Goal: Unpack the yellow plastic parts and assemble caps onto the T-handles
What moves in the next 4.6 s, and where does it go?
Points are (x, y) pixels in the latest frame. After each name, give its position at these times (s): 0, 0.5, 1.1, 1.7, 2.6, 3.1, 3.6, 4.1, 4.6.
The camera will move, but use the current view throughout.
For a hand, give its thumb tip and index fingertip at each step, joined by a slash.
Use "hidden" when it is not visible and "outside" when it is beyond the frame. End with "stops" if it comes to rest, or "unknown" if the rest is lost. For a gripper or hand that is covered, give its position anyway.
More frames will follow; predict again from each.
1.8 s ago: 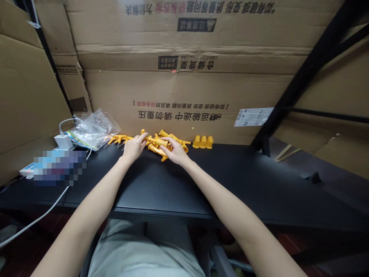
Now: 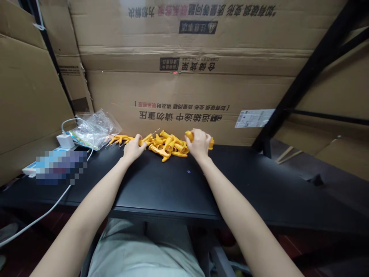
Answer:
yellow T-handle corkscrew: (142, 142) (128, 135) (119, 136) (119, 138) hidden hidden hidden hidden hidden
yellow plastic cap: (190, 135) (202, 147) stops
yellow T-handle corkscrew: hidden hidden hidden hidden (168, 138) (170, 133) (156, 134) (149, 141) (149, 143)
yellow plastic cap: hidden hidden hidden hidden (179, 143) (182, 139) (170, 139) (163, 142) (163, 143)
left hand: (144, 143)/(142, 140) (131, 140)/(131, 138) (132, 145)/(124, 135) (132, 145)/(126, 139) (136, 146)/(138, 140) (131, 141)/(135, 139) (156, 144)/(160, 130) (149, 144)/(153, 139) (149, 146)/(149, 139)
right hand: (187, 136)/(189, 134) (201, 151)/(202, 150) (199, 151)/(198, 151) (192, 145)/(192, 147) (178, 147)/(178, 142) (181, 141)/(180, 136) (172, 143)/(170, 137) (167, 145)/(163, 139) (164, 146)/(163, 141)

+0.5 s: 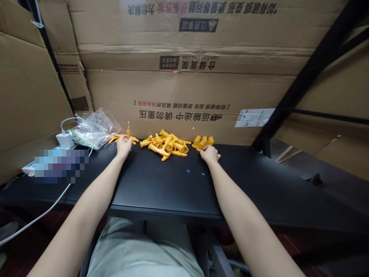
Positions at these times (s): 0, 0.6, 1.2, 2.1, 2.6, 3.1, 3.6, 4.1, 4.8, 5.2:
yellow T-handle corkscrew: (128, 135) (119, 135) (119, 137) hidden hidden hidden hidden hidden hidden hidden
yellow T-handle corkscrew: hidden hidden hidden (168, 138) (170, 133) (156, 134) (148, 140) (149, 142) (149, 144) (150, 147)
yellow plastic cap: hidden hidden hidden (179, 142) (182, 138) (171, 138) (163, 141) stops
left hand: (131, 139)/(131, 137) (132, 145)/(124, 134) (131, 144)/(126, 138) (136, 145)/(138, 140) (131, 141)/(134, 138) (156, 143)/(160, 129) (149, 144)/(153, 138) (149, 145)/(149, 138) (150, 146)/(151, 139) (152, 151)/(152, 146)
right hand: (201, 150)/(202, 149) (199, 151)/(198, 151) (192, 144)/(192, 146) (178, 146)/(178, 141) (180, 141)/(180, 136) (171, 143)/(170, 136) (167, 145)/(163, 139) (164, 145)/(163, 140) (163, 147)/(161, 142) (169, 143)/(163, 143)

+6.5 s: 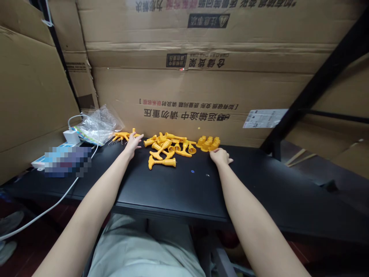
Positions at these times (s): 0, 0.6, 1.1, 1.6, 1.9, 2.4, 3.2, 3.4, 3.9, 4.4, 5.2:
yellow T-handle corkscrew: (134, 133) (128, 130) (126, 134) hidden hidden hidden hidden hidden hidden hidden hidden
yellow T-handle corkscrew: hidden hidden hidden (188, 143) (189, 123) (152, 141) (152, 146) (150, 148) (155, 146) (149, 149) (126, 128)
yellow plastic cap: hidden hidden hidden (193, 148) (194, 135) (166, 144) (166, 144) (166, 145) (168, 145) (183, 137) (200, 137)
left hand: (143, 135)/(137, 131) (134, 132)/(131, 128) (132, 137)/(131, 134) (137, 135)/(134, 130) (152, 132)/(149, 115) (150, 145)/(155, 136) (157, 150)/(157, 146) (155, 152)/(157, 147) (156, 150)/(157, 147) (156, 145)/(155, 146) (126, 136)/(131, 130)
right hand: (210, 151)/(211, 152) (210, 153)/(209, 152) (213, 150)/(212, 150) (189, 148)/(193, 150) (191, 137)/(194, 133) (166, 149)/(163, 141) (166, 145)/(166, 146) (166, 145)/(164, 147) (168, 148)/(163, 146) (182, 139)/(181, 137) (196, 136)/(198, 134)

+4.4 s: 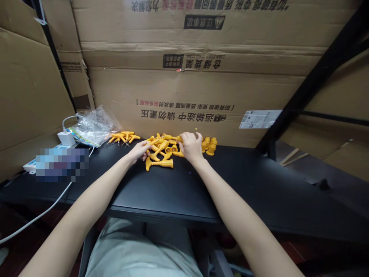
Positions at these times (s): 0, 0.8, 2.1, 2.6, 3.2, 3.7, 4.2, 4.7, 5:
yellow T-handle corkscrew: (146, 150) (123, 129) (120, 135) hidden hidden hidden hidden hidden hidden
yellow plastic cap: (180, 138) (197, 138) (218, 142) (217, 149) stops
yellow T-handle corkscrew: (150, 163) (150, 163) (150, 163) (151, 163) (153, 138) (150, 147) (154, 141) (156, 154) (153, 150)
yellow plastic cap: (167, 163) (167, 163) (167, 163) (167, 162) (166, 143) (165, 145) (166, 146) (185, 136) (226, 139)
left hand: (153, 146)/(152, 147) (124, 137)/(129, 131) (130, 138)/(125, 134) (152, 148)/(152, 147) (155, 144)/(155, 136) (156, 150)/(155, 148) (154, 149)/(157, 141) (160, 159)/(157, 159) (157, 153)/(154, 152)
right hand: (180, 140)/(178, 137) (194, 137)/(196, 135) (219, 142)/(219, 137) (161, 166)/(163, 162) (166, 146)/(162, 141) (168, 144)/(165, 145) (167, 151)/(162, 147) (186, 136)/(183, 133) (220, 139)/(225, 138)

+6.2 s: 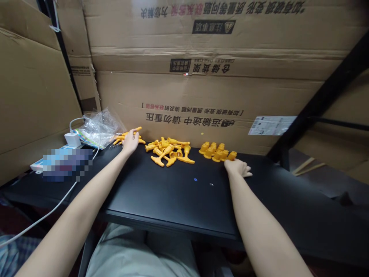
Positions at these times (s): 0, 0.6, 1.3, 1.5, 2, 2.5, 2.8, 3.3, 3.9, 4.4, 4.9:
yellow T-handle corkscrew: (133, 132) (124, 137) hidden hidden hidden hidden hidden hidden hidden hidden hidden
yellow T-handle corkscrew: (158, 160) (158, 160) (158, 160) (158, 160) (157, 155) (156, 150) (152, 149) (133, 137) (135, 141) (136, 141) (134, 138)
yellow plastic cap: (168, 150) (168, 150) (169, 151) (169, 151) (170, 151) (169, 151) (184, 145) (243, 152) (232, 157) (228, 157) (223, 156)
left hand: (137, 133)/(138, 131) (138, 146)/(131, 135) (137, 144)/(135, 139) (139, 143)/(138, 137) (162, 158)/(161, 147) (158, 153)/(157, 145) (154, 152)/(154, 148) (135, 142)/(136, 138) (137, 144)/(137, 138) (138, 144)/(138, 139) (139, 142)/(135, 134)
right hand: (227, 162)/(229, 160) (234, 158)/(238, 153) (169, 157)/(162, 151) (169, 155)/(162, 151) (170, 152)/(166, 150) (171, 152)/(167, 151) (186, 146)/(179, 142) (238, 149)/(245, 145) (230, 161)/(233, 157) (226, 162)/(226, 158) (223, 163)/(221, 156)

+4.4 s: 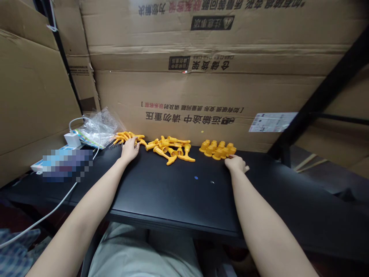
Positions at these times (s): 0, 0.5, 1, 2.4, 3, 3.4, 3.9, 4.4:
yellow T-handle corkscrew: hidden hidden hidden (157, 144) (159, 128) (160, 138) (157, 143) (161, 144)
yellow plastic cap: hidden hidden hidden (150, 146) (157, 140) (166, 149) (172, 146) (174, 146)
left hand: (138, 143)/(138, 138) (139, 141)/(134, 134) (141, 144)/(136, 135) (157, 147)/(155, 151) (160, 136)/(159, 140) (169, 150)/(166, 148) (159, 144)/(162, 137) (165, 150)/(166, 142)
right hand: (227, 160)/(226, 156) (223, 161)/(221, 154) (224, 160)/(223, 154) (231, 158)/(230, 154) (187, 140)/(182, 139) (165, 149)/(162, 146) (170, 149)/(169, 144) (175, 147)/(170, 145)

